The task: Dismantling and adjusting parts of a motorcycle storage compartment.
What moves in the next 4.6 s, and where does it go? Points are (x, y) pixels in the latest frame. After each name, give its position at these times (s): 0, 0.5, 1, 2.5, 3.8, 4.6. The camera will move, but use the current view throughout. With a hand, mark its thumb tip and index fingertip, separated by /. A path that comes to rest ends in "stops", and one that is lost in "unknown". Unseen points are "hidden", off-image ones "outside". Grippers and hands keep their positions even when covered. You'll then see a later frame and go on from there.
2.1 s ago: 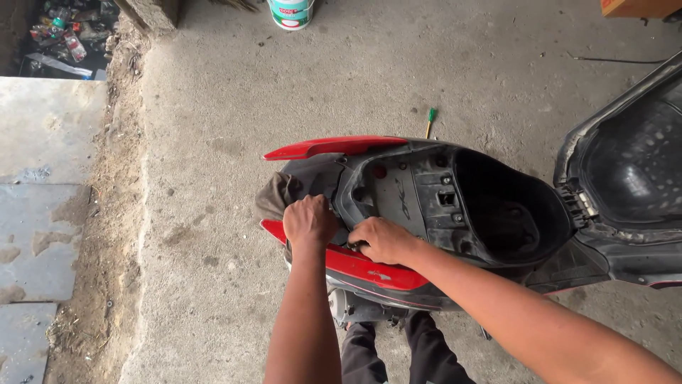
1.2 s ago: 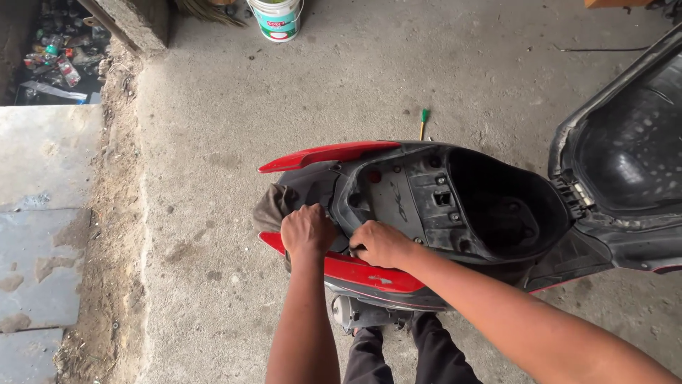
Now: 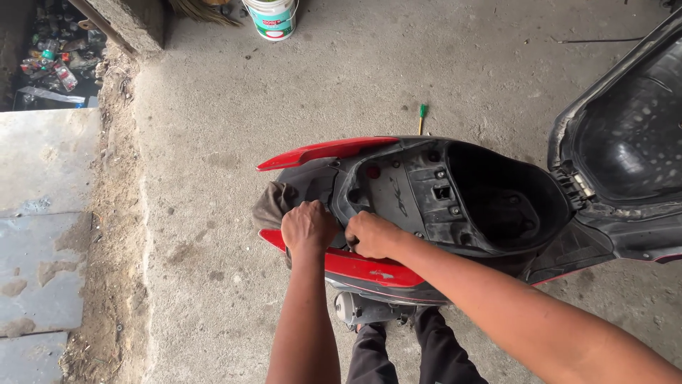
left hand: (321, 214)/(319, 217) (315, 210)/(317, 200) (348, 220)/(342, 200) (362, 240)/(362, 212) stops
right hand: (357, 246)/(351, 245) (351, 247)/(354, 242) (345, 213)/(346, 217) (358, 201)/(358, 197) (355, 198)/(361, 196) (357, 200)/(355, 195)

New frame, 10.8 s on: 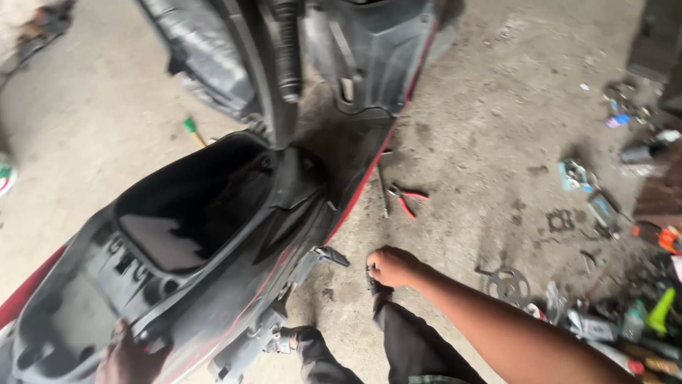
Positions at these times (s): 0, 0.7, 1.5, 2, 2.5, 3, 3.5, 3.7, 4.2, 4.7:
small metal bolt: hidden hidden hidden hidden hidden (110, 226) outside outside outside outside
left hand: (166, 366)/(125, 337) (178, 315)/(160, 308) (158, 270)/(153, 300) (164, 285)/(156, 298) (177, 296)/(163, 314) (145, 284)/(137, 298) outside outside outside outside
right hand: (371, 274)/(372, 268) (240, 281)/(248, 225) (230, 190)/(235, 187) (238, 192)/(243, 183) (228, 188)/(236, 182) (90, 228)/(107, 230) outside outside outside outside

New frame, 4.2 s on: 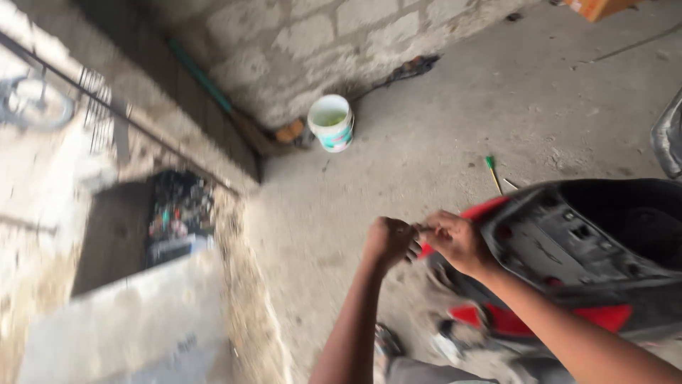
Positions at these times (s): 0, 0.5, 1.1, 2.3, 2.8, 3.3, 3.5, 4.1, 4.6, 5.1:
short screwdriver with green handle and yellow shaft: (513, 185) (513, 185) (513, 185) (513, 185) (513, 185) (513, 185) (513, 185) (561, 263) (580, 259) (569, 241)
small metal bolt: (419, 228) (414, 178) (512, 125) hidden hidden hidden hidden hidden hidden hidden
left hand: (417, 224)/(417, 235) (411, 173)/(412, 180) (509, 123)/(508, 131) (618, 123)/(624, 127) unknown
right hand: (424, 235)/(420, 229) (412, 179)/(413, 176) (510, 124)/(511, 123) (570, 131)/(575, 137) unknown

